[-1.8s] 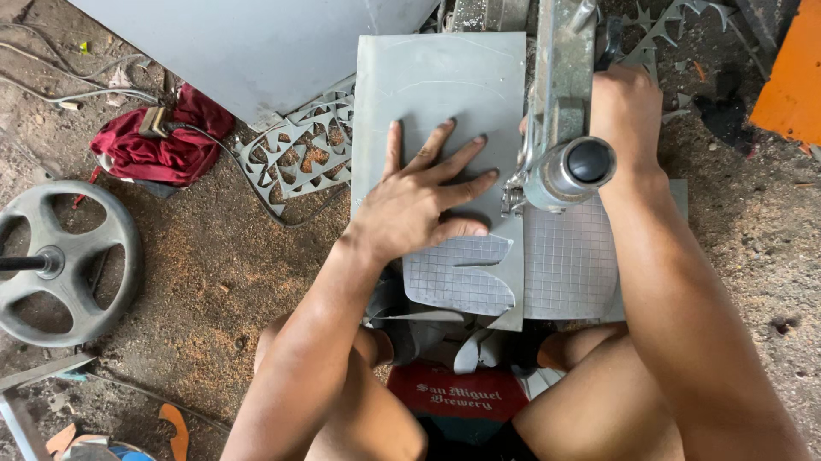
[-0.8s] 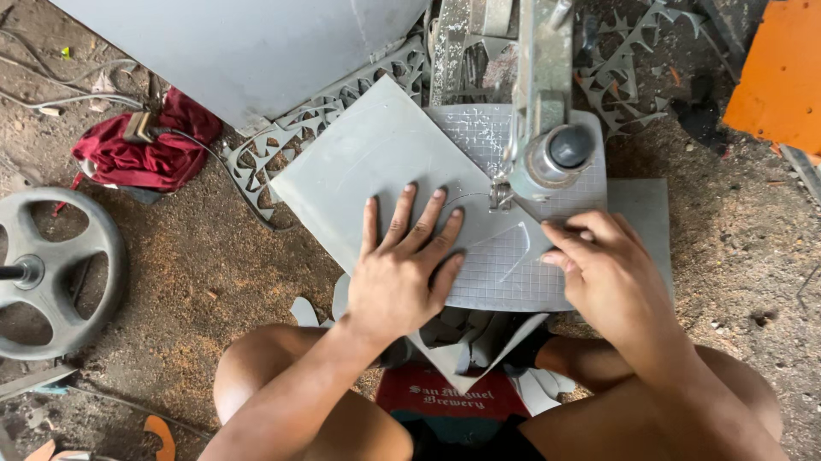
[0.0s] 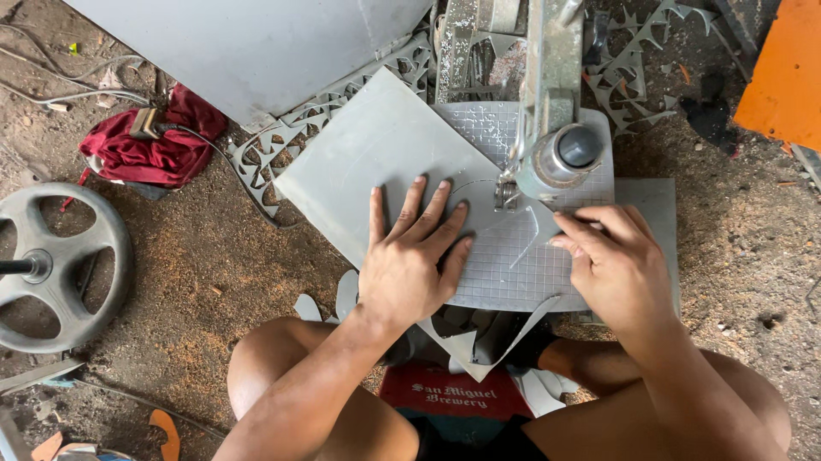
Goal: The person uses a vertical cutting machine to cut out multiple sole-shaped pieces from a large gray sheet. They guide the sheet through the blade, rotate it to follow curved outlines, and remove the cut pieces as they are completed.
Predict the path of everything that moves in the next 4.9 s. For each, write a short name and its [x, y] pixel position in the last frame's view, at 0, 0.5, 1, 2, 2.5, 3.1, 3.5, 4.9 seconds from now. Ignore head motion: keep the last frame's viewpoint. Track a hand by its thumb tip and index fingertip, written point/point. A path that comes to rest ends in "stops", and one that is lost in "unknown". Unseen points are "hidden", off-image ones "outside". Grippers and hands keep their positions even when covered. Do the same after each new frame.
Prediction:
large gray sheet: [395, 195] [392, 189] [394, 182] [418, 138] [451, 146] [576, 215] [566, 213] [562, 205]
left hand: [466, 242]/[463, 207] [466, 234]/[461, 199] [466, 227]/[462, 192] [452, 335]/[473, 322] [529, 280]/[502, 249] [446, 282]/[469, 264] [475, 275]/[472, 262] [478, 263]/[471, 256]
right hand: [572, 241]/[557, 218] [573, 233]/[559, 209] [575, 228]/[563, 205] [584, 229]/[568, 193] [494, 344]/[520, 318] [547, 300]/[552, 228] [529, 297]/[539, 212] [535, 274]/[548, 203]

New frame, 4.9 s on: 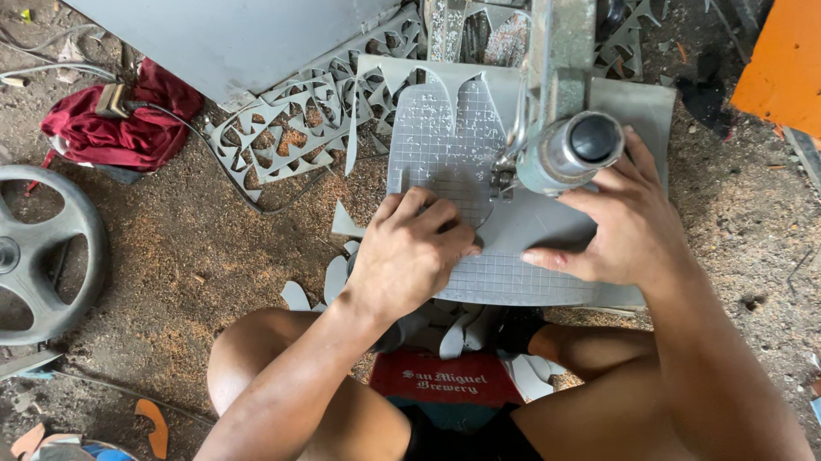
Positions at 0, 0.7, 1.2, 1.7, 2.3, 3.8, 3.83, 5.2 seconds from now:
large gray sheet: [558, 192] [564, 164] [570, 149] [588, 156] [600, 177] [614, 166] [613, 165] [495, 290]
left hand: [469, 253]/[462, 246] [471, 234]/[464, 221] [473, 223]/[462, 210] [465, 201]/[458, 190] [465, 184]/[466, 163] [475, 152]/[481, 119] [475, 151]/[480, 118] [473, 290]/[439, 217]
right hand: [529, 264]/[543, 189] [531, 245]/[543, 165] [527, 238]/[548, 163] [526, 249]/[548, 172] [514, 256]/[560, 177] [513, 227]/[545, 162] [513, 227]/[544, 162] [517, 349]/[512, 271]

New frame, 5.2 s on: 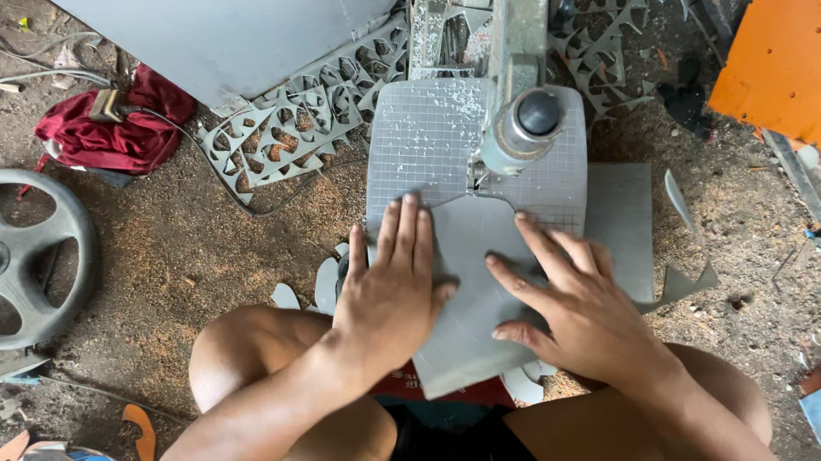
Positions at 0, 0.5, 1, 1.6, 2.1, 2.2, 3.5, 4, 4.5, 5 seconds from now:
large gray sheet: [475, 282] [465, 276] [466, 272] [467, 260] [469, 250] [469, 250] [468, 225] [468, 212] [465, 195] [462, 196]
left hand: [453, 283]/[419, 212] [456, 266]/[425, 193] [457, 262]/[424, 190] [451, 239]/[426, 175] [443, 216]/[425, 156] [442, 214]/[425, 154] [438, 174]/[428, 122] [437, 158]/[432, 108] [436, 134]/[440, 89] [467, 280]/[441, 210]
right hand: [495, 340]/[491, 264] [481, 334]/[480, 251] [480, 327]/[482, 250] [490, 301]/[498, 241] [492, 284]/[502, 233] [492, 281]/[502, 231] [508, 235]/[514, 199] [512, 214]/[510, 184] [512, 203]/[513, 181] [516, 201]/[520, 168]

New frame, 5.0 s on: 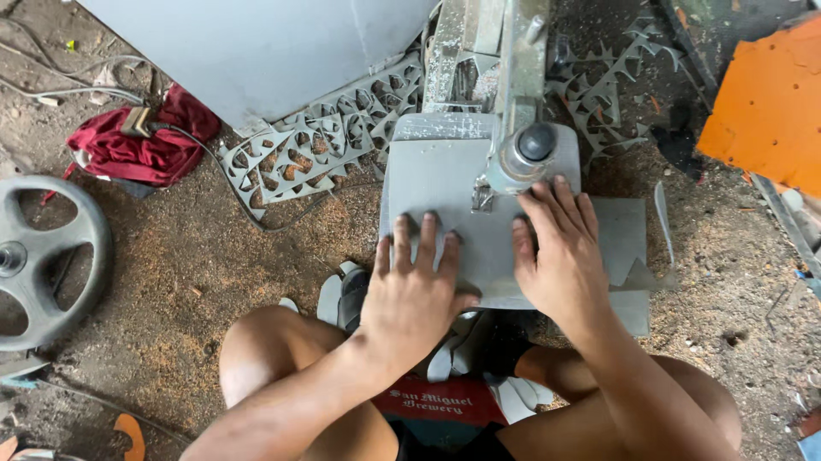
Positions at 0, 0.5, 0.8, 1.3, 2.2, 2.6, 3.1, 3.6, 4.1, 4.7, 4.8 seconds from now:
large gray sheet: [468, 220] [468, 213] [469, 208] [471, 198] [472, 187] [474, 180] [479, 168] [487, 160] [496, 155] [504, 154] [504, 151]
left hand: [470, 299]/[448, 233] [454, 287]/[451, 246] [450, 279]/[445, 237] [448, 268]/[443, 224] [452, 252]/[446, 213] [451, 242]/[445, 205] [450, 228]/[447, 187] [447, 216]/[451, 175] [448, 199]/[450, 158] [451, 184]/[446, 140] [452, 181]/[446, 135]
right hand: [518, 228]/[523, 197] [521, 302]/[520, 250] [513, 296]/[514, 248] [508, 289]/[515, 242] [510, 274]/[517, 225] [509, 268]/[518, 219] [504, 259]/[517, 214] [502, 254]/[512, 211] [508, 243]/[512, 209] [544, 239]/[524, 223] [535, 235]/[522, 232]

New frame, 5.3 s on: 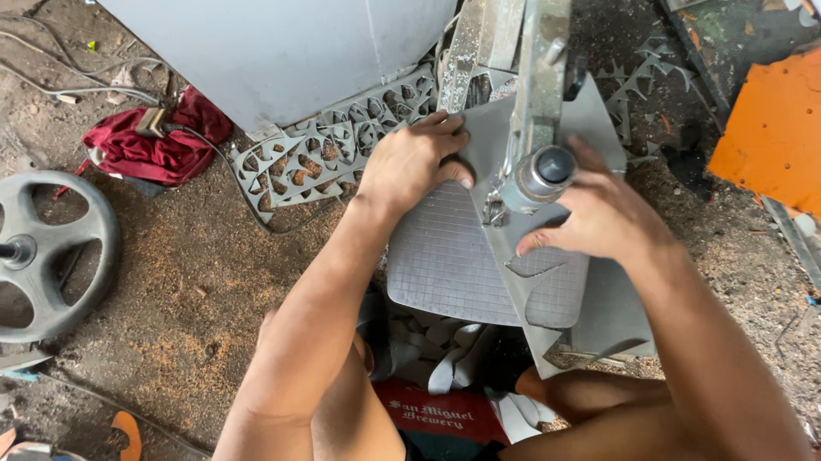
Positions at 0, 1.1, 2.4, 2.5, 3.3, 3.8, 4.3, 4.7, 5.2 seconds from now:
large gray sheet: [532, 166] [583, 203] [589, 245] [590, 241] [589, 231] [591, 198] [561, 147] [463, 141] [460, 193]
gray sole-shaped piece: hidden hidden hidden hidden hidden hidden [588, 193] [516, 414] hidden
left hand: [473, 182]/[466, 134] [491, 291]/[463, 261] [444, 248]/[425, 225] [445, 245]/[426, 221] [445, 228]/[422, 203] [451, 201]/[425, 183] [432, 212]/[438, 175] [428, 258]/[418, 229] [480, 351]/[478, 323]
right hand: [520, 254]/[512, 192] [508, 251]/[548, 188] [519, 267]/[550, 221] [519, 263]/[550, 219] [519, 247]/[551, 203] [519, 225]/[556, 185] [612, 204]/[615, 203] [533, 411]/[533, 413] [510, 296]/[500, 267]

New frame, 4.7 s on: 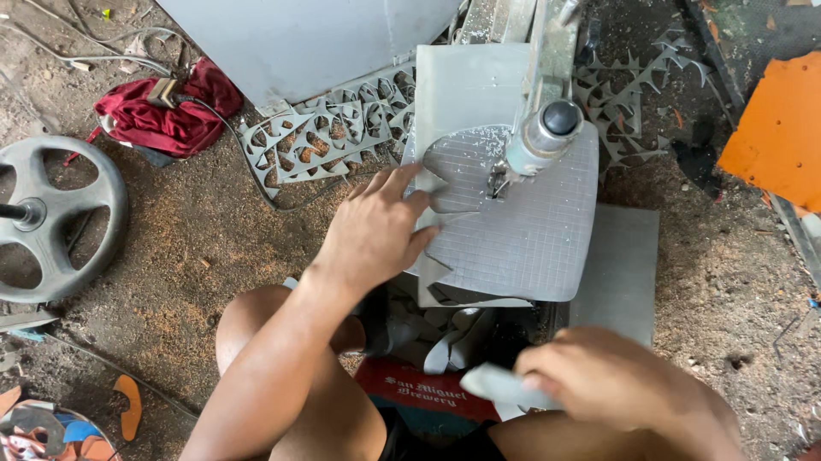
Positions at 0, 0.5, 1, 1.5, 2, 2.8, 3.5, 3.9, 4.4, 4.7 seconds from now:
large gray sheet: [472, 115] [466, 168] [465, 173] [464, 170] [462, 167] [469, 154] [472, 145] [469, 142] [453, 141] [434, 145]
left hand: [432, 231]/[423, 202] [477, 322]/[477, 297] [462, 253]/[451, 212] [460, 252]/[452, 212] [461, 252]/[454, 212] [457, 236]/[459, 196] [463, 225]/[464, 185] [466, 219]/[463, 181] [472, 223]/[462, 186] [478, 230]/[462, 190]
right hand: [526, 384]/[526, 387] [510, 272]/[501, 243] [525, 265]/[521, 249] [519, 266]/[522, 252] [521, 267]/[520, 253] [517, 254]/[523, 241] [519, 239]/[528, 229] [521, 233]/[529, 219] [533, 224]/[532, 207] [547, 210]/[539, 192]

